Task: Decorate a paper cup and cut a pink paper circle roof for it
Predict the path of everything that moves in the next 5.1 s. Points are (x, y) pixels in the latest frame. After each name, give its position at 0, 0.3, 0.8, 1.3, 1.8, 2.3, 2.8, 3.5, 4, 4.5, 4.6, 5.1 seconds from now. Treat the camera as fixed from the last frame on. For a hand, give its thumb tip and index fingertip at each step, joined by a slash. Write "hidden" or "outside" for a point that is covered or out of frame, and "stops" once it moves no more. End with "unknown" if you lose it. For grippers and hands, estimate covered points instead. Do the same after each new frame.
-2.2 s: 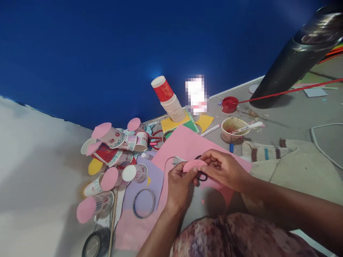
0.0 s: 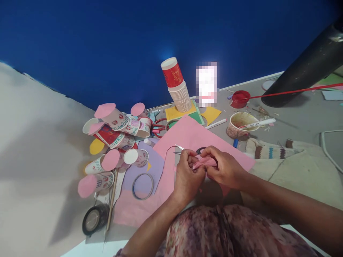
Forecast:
pink paper circle: (204, 163) (202, 160) (196, 157) (196, 157) (176, 146) (160, 145) (149, 144) (165, 137) (174, 139) stops
black-handled scissors: (200, 151) (200, 151) (200, 151) (200, 151) (200, 151) (193, 155) (190, 159) (195, 161) (196, 162) (195, 163) stops
left hand: (201, 169)/(196, 158) (200, 166)/(193, 157) (203, 163)/(191, 151) (196, 157)/(195, 161) (178, 148)/(176, 151) (159, 147)/(156, 153) (149, 146)/(145, 153) (161, 140)/(161, 145) (169, 143)/(168, 146) stops
right hand: (207, 167)/(201, 157) (208, 162)/(201, 153) (208, 155)/(206, 157) (210, 155)/(205, 160) (200, 163)/(203, 160) (202, 160)/(205, 163) (203, 159)/(203, 161) (196, 174)/(202, 171) (197, 174)/(204, 173) (195, 176)/(205, 173) (194, 176)/(206, 173) (191, 177)/(208, 173)

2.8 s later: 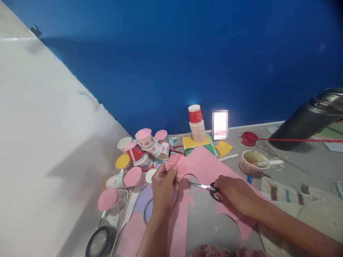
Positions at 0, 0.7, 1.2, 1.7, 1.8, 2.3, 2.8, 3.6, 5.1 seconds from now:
pink paper circle: (177, 165) (190, 161) (198, 164) (198, 165) (198, 165) (198, 166) (198, 167) (199, 168) (192, 163)
black-handled scissors: (208, 188) (216, 187) (217, 189) (216, 189) (216, 189) (216, 190) (216, 190) (216, 191) (212, 192)
left hand: (179, 166)/(173, 172) (187, 163)/(186, 167) (194, 166)/(192, 169) (194, 168)/(193, 171) (194, 167)/(192, 171) (195, 168)/(194, 171) (195, 168)/(194, 171) (200, 168)/(199, 170) (194, 164)/(187, 165)
right hand: (220, 191)/(220, 193) (216, 203)/(221, 203) (216, 204)/(223, 205) (215, 205)/(224, 205) (214, 205)/(225, 205) (212, 205)/(227, 205) (212, 206)/(229, 205) (211, 207)/(230, 204) (219, 201)/(216, 191)

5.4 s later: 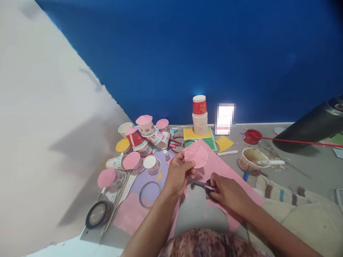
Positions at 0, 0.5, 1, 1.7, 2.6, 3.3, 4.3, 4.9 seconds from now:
pink paper circle: (196, 156) (201, 158) (212, 171) (213, 171) (212, 167) (214, 170) (217, 171) (216, 177)
left hand: (198, 162)/(192, 157) (204, 165)/(197, 160) (207, 175)/(204, 170) (217, 176)/(208, 169) (215, 171)/(210, 165) (213, 166)/(206, 168) (211, 168)/(209, 170) (211, 170)/(210, 174)
right hand: (214, 193)/(213, 189) (214, 194)/(216, 192) (221, 164)/(220, 174) (217, 169)/(221, 177) (216, 174)/(221, 182) (220, 170)/(222, 177) (222, 167)/(222, 174) (218, 172)/(213, 174)

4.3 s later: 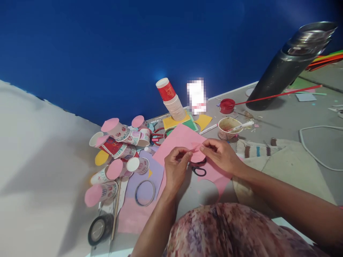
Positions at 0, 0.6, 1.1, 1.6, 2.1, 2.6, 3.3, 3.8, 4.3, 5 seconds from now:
pink paper circle: (197, 153) (197, 158) (195, 158) (197, 159) (198, 161) (197, 160) (196, 159) (194, 157) (191, 153) (183, 152)
left hand: (190, 152)/(190, 154) (191, 154)/(192, 157) (189, 153)/(186, 159) (193, 153)/(192, 156) (193, 154)/(193, 159) (194, 154)/(194, 159) (192, 151)/(194, 155) (189, 149)/(187, 160) (185, 147)/(190, 150) (174, 147)/(179, 147)
right hand: (201, 147)/(203, 153) (198, 152)/(196, 156) (199, 151)/(199, 154) (199, 152)/(199, 152) (199, 153)/(200, 157) (198, 153)/(200, 156) (199, 152)/(201, 156) (202, 152)/(200, 154) (253, 115)/(256, 111) (222, 140)/(222, 142)

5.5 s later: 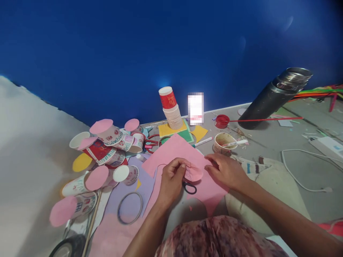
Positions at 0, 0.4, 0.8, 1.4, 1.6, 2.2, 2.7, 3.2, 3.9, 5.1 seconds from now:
pink paper circle: (192, 171) (196, 184) (193, 180) (187, 183) (173, 193) (154, 191) (181, 177) (177, 169) (184, 168) (185, 173)
large pink paper sheet with cutouts: (180, 151) (172, 154) (173, 155) (176, 153) stops
white glue stick: (141, 158) (141, 158) (141, 158) (141, 158) (141, 158) (162, 144) (195, 166) (193, 168) (195, 164) (197, 160)
left hand: (185, 163)/(188, 167) (193, 170)/(193, 178) (187, 171)/(193, 177) (179, 174)/(185, 177) (166, 185)/(170, 186) (149, 190)/(148, 182) (176, 173)/(176, 167) (178, 168)/(183, 166) (182, 166)/(188, 168) (181, 169)/(187, 165)
right hand: (208, 164)/(205, 160) (203, 183)/(196, 184) (211, 183)/(207, 186) (212, 167)/(211, 171) (166, 165)/(162, 163) (150, 144)/(156, 147) (188, 168)/(187, 167) (185, 170)/(186, 168) (189, 164)/(192, 161) (191, 162)/(192, 159)

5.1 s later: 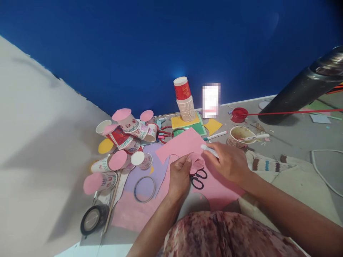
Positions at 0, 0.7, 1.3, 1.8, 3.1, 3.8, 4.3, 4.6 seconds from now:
pink paper circle: (197, 162) (194, 164) (190, 159) (189, 158) (192, 161) (194, 160) (197, 162) (197, 162)
white glue stick: (210, 151) (201, 160) (210, 150) (208, 154) (209, 160) (210, 155) stops
left hand: (193, 157)/(199, 155) (194, 157)/(199, 154) (187, 153)/(189, 151) (189, 153)/(190, 149) (191, 157)/(192, 153) (194, 161)/(192, 153) (194, 159)/(192, 159) (191, 159)/(194, 160)
right hand: (203, 152)/(205, 149) (199, 160)/(200, 158) (203, 154)/(203, 150) (199, 159)/(205, 163) (202, 160)/(201, 161) (202, 156)/(205, 158) (203, 154)/(209, 160) (203, 155)/(208, 161)

